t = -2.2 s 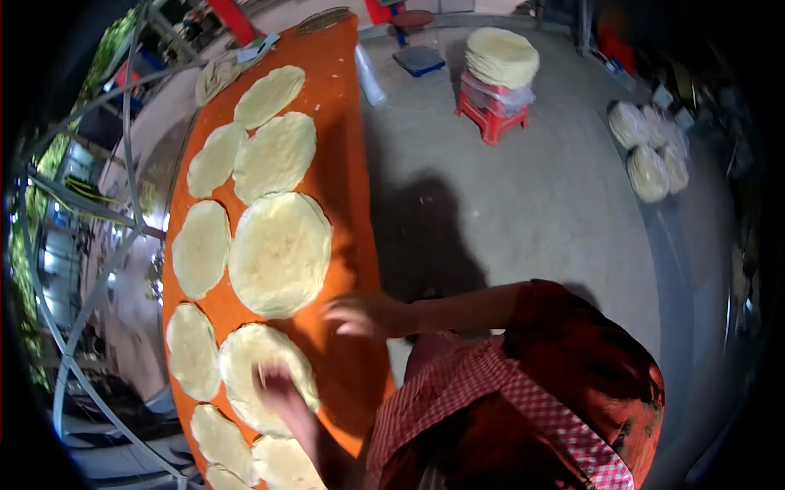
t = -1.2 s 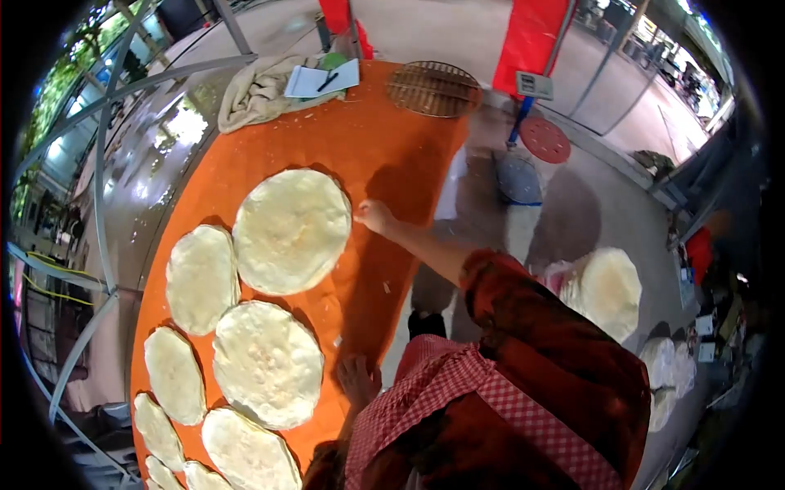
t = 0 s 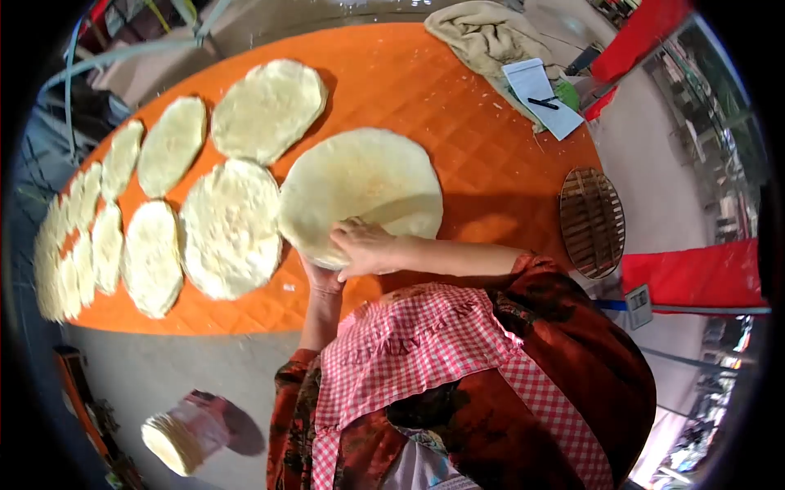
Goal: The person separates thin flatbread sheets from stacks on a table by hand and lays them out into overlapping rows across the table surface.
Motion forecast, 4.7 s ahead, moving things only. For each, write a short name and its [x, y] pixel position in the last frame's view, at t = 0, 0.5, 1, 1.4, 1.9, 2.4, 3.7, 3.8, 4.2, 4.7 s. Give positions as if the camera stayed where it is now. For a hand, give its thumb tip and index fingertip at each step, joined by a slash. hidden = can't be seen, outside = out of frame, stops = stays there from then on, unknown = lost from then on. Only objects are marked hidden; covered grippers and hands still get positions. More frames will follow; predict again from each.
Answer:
stack of thin flatbreads: [362, 196] [344, 205] [345, 201] [349, 204] [355, 202] [355, 205] [360, 203] [346, 263] [351, 228] [341, 223]
thin round flatbread sheet: hidden hidden hidden hidden hidden hidden hidden [364, 192] [488, 139] [491, 171]
left hand: [295, 236]/[320, 216] [299, 256]/[320, 240] [327, 258]/[324, 239] [328, 252]/[332, 239] [326, 250]/[335, 239] [327, 265]/[338, 248] [337, 263]/[335, 251] [327, 266]/[324, 255] [293, 288]/[306, 270] [318, 271]/[317, 260]
right hand: [346, 271]/[338, 238] [342, 243]/[345, 228] [351, 262]/[345, 233] [347, 254]/[346, 235] [343, 260]/[340, 236] [367, 259]/[354, 238] [356, 260]/[357, 251] [355, 241]/[355, 237] [547, 155]/[545, 142] [321, 283]/[324, 251]

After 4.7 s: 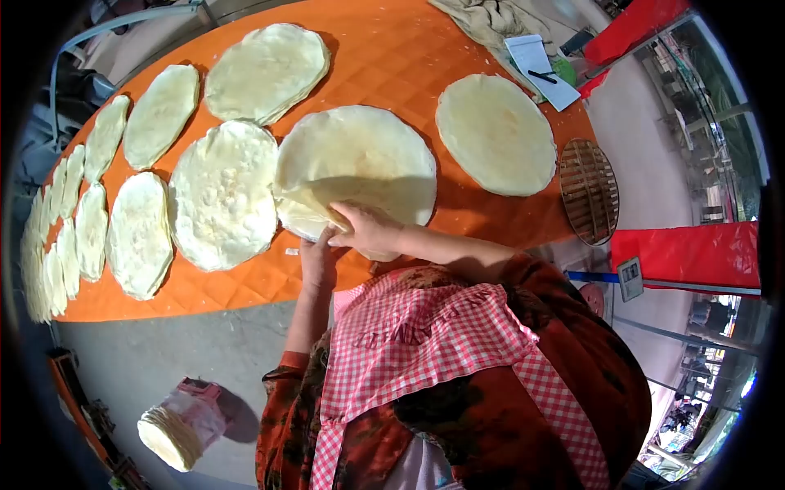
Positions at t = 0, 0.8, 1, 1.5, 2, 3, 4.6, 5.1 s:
stack of thin flatbreads: [356, 175] [349, 197] [350, 192] [345, 133] outside [385, 15] stops
thin round flatbread sheet: hidden [427, 45] [449, 43] stops
stack of thin flatbreads: [266, 73] [266, 73] [266, 73] [266, 73] [266, 73] [177, 27] [232, 194] [228, 198]
thin round flatbread sheet: hidden hidden hidden hidden hidden hidden [232, 147] [426, 80]
left hand: [330, 227]/[327, 216] [314, 249]/[310, 235] [323, 247]/[319, 233] [316, 197]/[320, 196] [334, 201]/[328, 195] [236, 189]/[247, 178] [200, 231]/[207, 225] [190, 231]/[194, 220]
right hand: [334, 239]/[336, 206] [483, 16]/[471, 9] [502, 57]/[510, 41] [345, 82]/[338, 86] outside [163, 59]/[165, 56] [207, 154]/[209, 142] [320, 157]/[333, 129]

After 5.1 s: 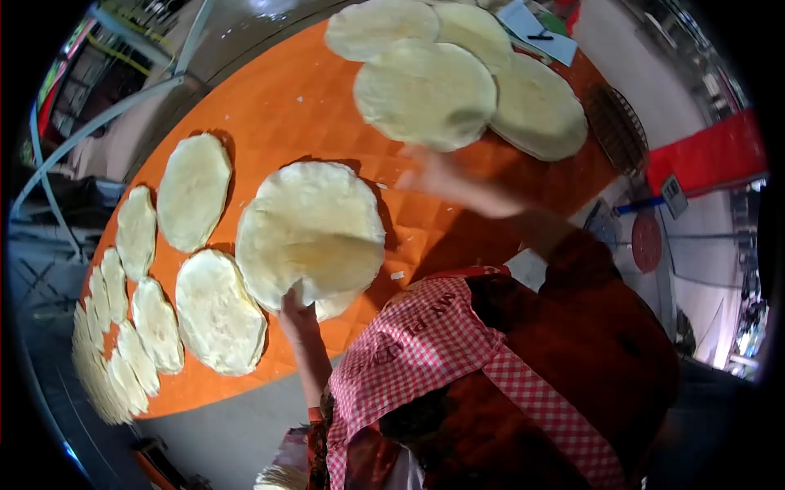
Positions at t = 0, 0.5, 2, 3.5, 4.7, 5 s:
stack of thin flatbreads: [309, 247] [366, 163] hidden [542, 143] stops
stack of thin flatbreads: [321, 181] [321, 181] [200, 276] [323, 237] [312, 269] [312, 270]
thin round flatbread sheet: hidden hidden hidden [281, 281] [449, 175] [457, 194]
left hand: [289, 293]/[286, 280] [235, 294]/[238, 269] [234, 327]/[247, 306] [281, 308]/[278, 299] [290, 335]/[283, 318] [286, 335]/[280, 321]
right hand: [406, 179]/[406, 150] [440, 123]/[427, 112] [187, 307]/[188, 308] [283, 263]/[286, 267] [496, 172]/[497, 152] [522, 185]/[517, 161]

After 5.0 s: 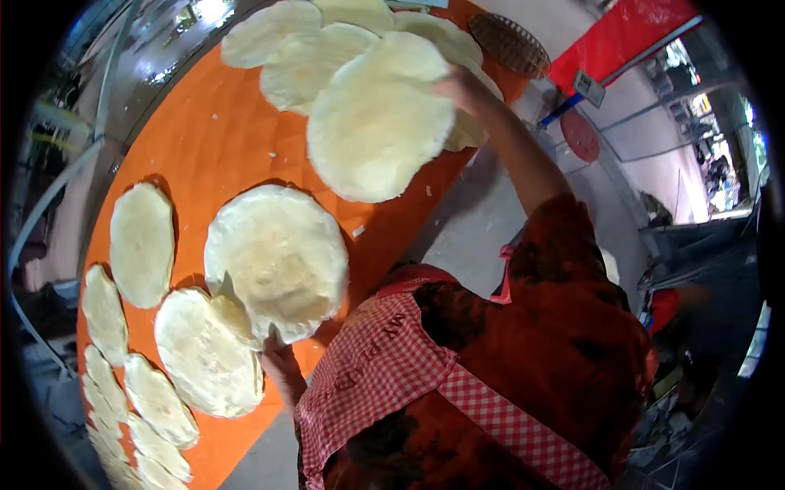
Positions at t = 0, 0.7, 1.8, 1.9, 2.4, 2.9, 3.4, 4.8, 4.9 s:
stack of thin flatbreads: [276, 262] [266, 266] [270, 263] [270, 262] [267, 238] [238, 306] [219, 279] [198, 85] [198, 85]
thin round flatbread sheet: [380, 116] [406, 167] [406, 167] [406, 167] [406, 167] [406, 167] [406, 167] hidden hidden
thin round flatbread sheet: hidden hidden hidden hidden [256, 290] [324, 142] [323, 126] stops
left hand: [277, 340]/[265, 328] [247, 338]/[258, 332] [248, 327]/[254, 328] [248, 328]/[254, 329] [228, 333]/[231, 322] [215, 381]/[220, 371] [178, 321]/[182, 312] [241, 267]/[235, 266] [239, 268]/[233, 267]
right hand: [434, 88]/[422, 74] [265, 336]/[259, 312] [256, 318]/[260, 317] [255, 314]/[259, 313] [237, 277]/[237, 274] [369, 103]/[368, 95] [205, 316]/[188, 303] [177, 164]/[181, 157] [157, 206]/[166, 198]

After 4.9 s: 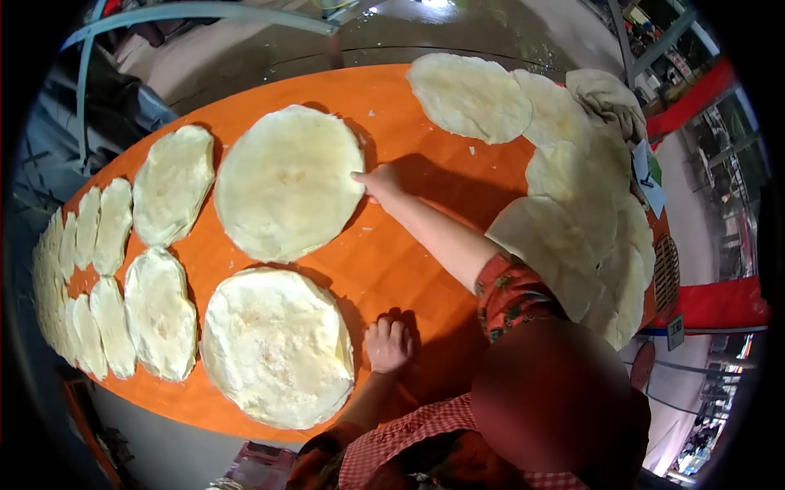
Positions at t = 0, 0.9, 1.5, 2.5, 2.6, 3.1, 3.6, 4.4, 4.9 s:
stack of thin flatbreads: [290, 183] [214, 188] [249, 326] [246, 328] [244, 328] [249, 316] [274, 313] [259, 329] [267, 309]
thin round flatbread sheet: hidden hidden hidden hidden hidden hidden [362, 189] [503, 168] [503, 168]
left hand: [405, 332]/[401, 327] [214, 387]/[224, 372] [218, 389]/[234, 368] [232, 385]/[239, 367] [231, 384]/[236, 366] [238, 381]/[240, 368] [245, 381]/[251, 376] [240, 390]/[234, 370] [251, 384]/[252, 378]
right hand: [356, 175]/[367, 174] [171, 193]/[164, 177] [257, 394]/[254, 371] [234, 369]/[248, 366] [233, 377]/[248, 371] [243, 380]/[251, 374] [436, 178]/[432, 171] [249, 393]/[245, 370] [250, 366]/[252, 366]

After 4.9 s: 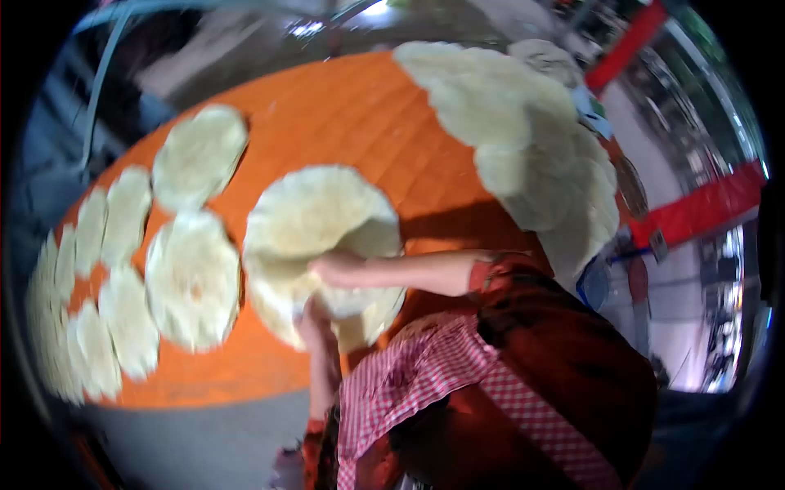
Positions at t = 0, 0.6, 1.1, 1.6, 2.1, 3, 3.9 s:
stack of thin flatbreads: [323, 220] [320, 239] [313, 236] [322, 240] [383, 104] [424, 129] [424, 129]
thin round flatbread sheet: [294, 272] [387, 47] [385, 81] stops
stack of thin flatbreads: [343, 312] [343, 312] [343, 312] [343, 312] [343, 312] [328, 271] [319, 273]
left hand: [312, 300]/[310, 297] [311, 305]/[306, 303] [309, 305]/[300, 292] [311, 307]/[305, 302] [293, 318]/[289, 303] [311, 345]/[306, 334] [269, 334]/[292, 305]
right hand: [319, 263]/[319, 266] [434, 55]/[433, 55] [331, 298]/[313, 271] [351, 304]/[333, 288] [445, 92]/[440, 87] [375, 243]/[370, 231] [325, 349]/[311, 311]

